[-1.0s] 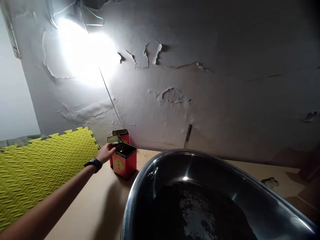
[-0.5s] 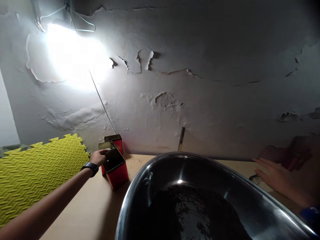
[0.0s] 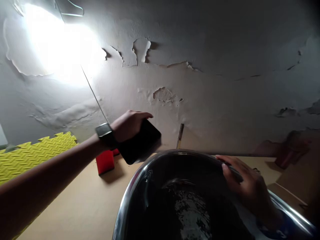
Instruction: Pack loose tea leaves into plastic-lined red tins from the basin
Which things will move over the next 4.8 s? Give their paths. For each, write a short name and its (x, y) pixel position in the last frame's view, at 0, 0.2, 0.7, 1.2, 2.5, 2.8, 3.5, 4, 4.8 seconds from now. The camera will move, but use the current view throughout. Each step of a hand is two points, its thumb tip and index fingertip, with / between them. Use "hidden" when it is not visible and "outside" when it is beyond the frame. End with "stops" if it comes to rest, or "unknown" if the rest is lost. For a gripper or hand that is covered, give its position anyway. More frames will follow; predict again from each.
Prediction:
red tea tin: (140, 142) (185, 164) (197, 186) (197, 189) (189, 182) (193, 186) (200, 195) (194, 191) (203, 194)
gold tin lid: (139, 141) (178, 164) (192, 189) (194, 191) hidden (228, 221) stops
left hand: (140, 123)/(153, 120) (183, 147)/(193, 146) (202, 175)/(205, 174) (200, 178)/(204, 175) (184, 172)/(192, 172) (187, 174)/(193, 174) (201, 189)/(207, 188) (195, 175)/(201, 175) (200, 178)/(196, 179)
right hand: (224, 168)/(217, 157) (221, 176)/(215, 165) (210, 180)/(204, 176) (200, 196)/(196, 186) unknown

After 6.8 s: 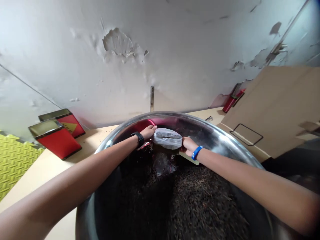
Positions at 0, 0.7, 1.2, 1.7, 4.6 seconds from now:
red tea tin: (166, 146) (166, 146) (166, 146) (166, 146) (169, 137)
clear plastic liner bag: (167, 138) (167, 125) (169, 126) (168, 130) (168, 138)
left hand: (157, 127)/(158, 130) (162, 137)/(159, 118) (161, 132)/(155, 131) (154, 130)/(152, 133) (158, 122)/(165, 127)
right hand: (176, 136)/(175, 136) (178, 131)/(180, 126) (181, 135)/(183, 137) unknown

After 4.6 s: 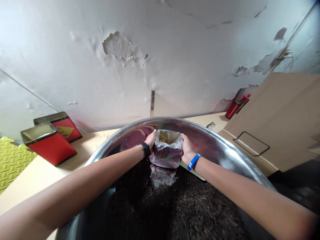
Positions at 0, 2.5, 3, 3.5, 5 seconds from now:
clear plastic liner bag: (167, 147) (167, 154) (170, 148) (170, 148) (170, 153)
left hand: (157, 129)/(165, 135) (163, 136)/(166, 133) (160, 131)/(167, 136) (163, 131)/(166, 132) (165, 135)/(167, 138)

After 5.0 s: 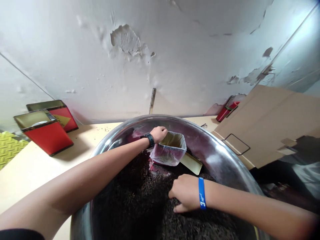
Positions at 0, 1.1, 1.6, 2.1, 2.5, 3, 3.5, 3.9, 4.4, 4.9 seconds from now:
red tea tin: (169, 149) (170, 150) (168, 146) (169, 151) (169, 151) (169, 151) (170, 149) (171, 148) (170, 153) (164, 154)
clear plastic liner bag: (170, 147) (170, 148) (169, 143) (169, 149) (169, 149) (169, 149) (171, 147) (172, 145) (170, 151) (163, 154)
handful of tea leaves: hidden hidden hidden hidden hidden (164, 229) (175, 137) hidden hidden hidden
right hand: (176, 212)/(174, 200) outside/(144, 231) (171, 175)/(162, 167) (181, 129)/(181, 136) (162, 226)/(145, 196) outside/(150, 229) (167, 148)/(166, 143) (153, 174)/(151, 173) outside/(138, 232) (161, 158)/(159, 153)

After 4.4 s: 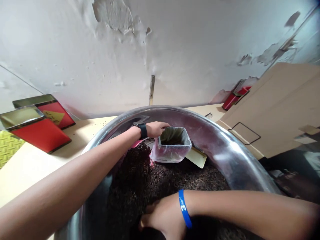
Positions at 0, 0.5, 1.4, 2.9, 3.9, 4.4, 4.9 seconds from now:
red tea tin: (171, 146) (165, 147) (171, 145) (171, 146) (171, 145) (170, 148) (171, 148)
clear plastic liner bag: (172, 144) (164, 147) (171, 143) (171, 144) (172, 143) (170, 149) (171, 149)
handful of tea leaves: hidden hidden hidden hidden (161, 208) (166, 136) hidden
left hand: (166, 130)/(171, 130) (167, 128)/(169, 131) (168, 127)/(168, 130) (168, 128)/(167, 130) (169, 128)/(168, 130) (168, 125)/(163, 133) (169, 126)/(165, 133)
right hand: outside/(139, 229) (160, 155)/(158, 149) outside/(157, 235) (154, 236)/(140, 190) (172, 230)/(155, 220) (167, 145)/(164, 142) (168, 147)/(166, 147)

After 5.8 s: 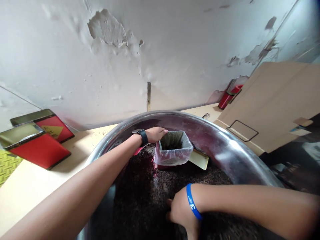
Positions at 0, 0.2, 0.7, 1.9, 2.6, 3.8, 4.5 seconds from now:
handful of tea leaves: hidden (177, 238) (169, 137) hidden hidden hidden hidden
right hand: outside/(173, 223) outside (168, 145)/(164, 137) unknown

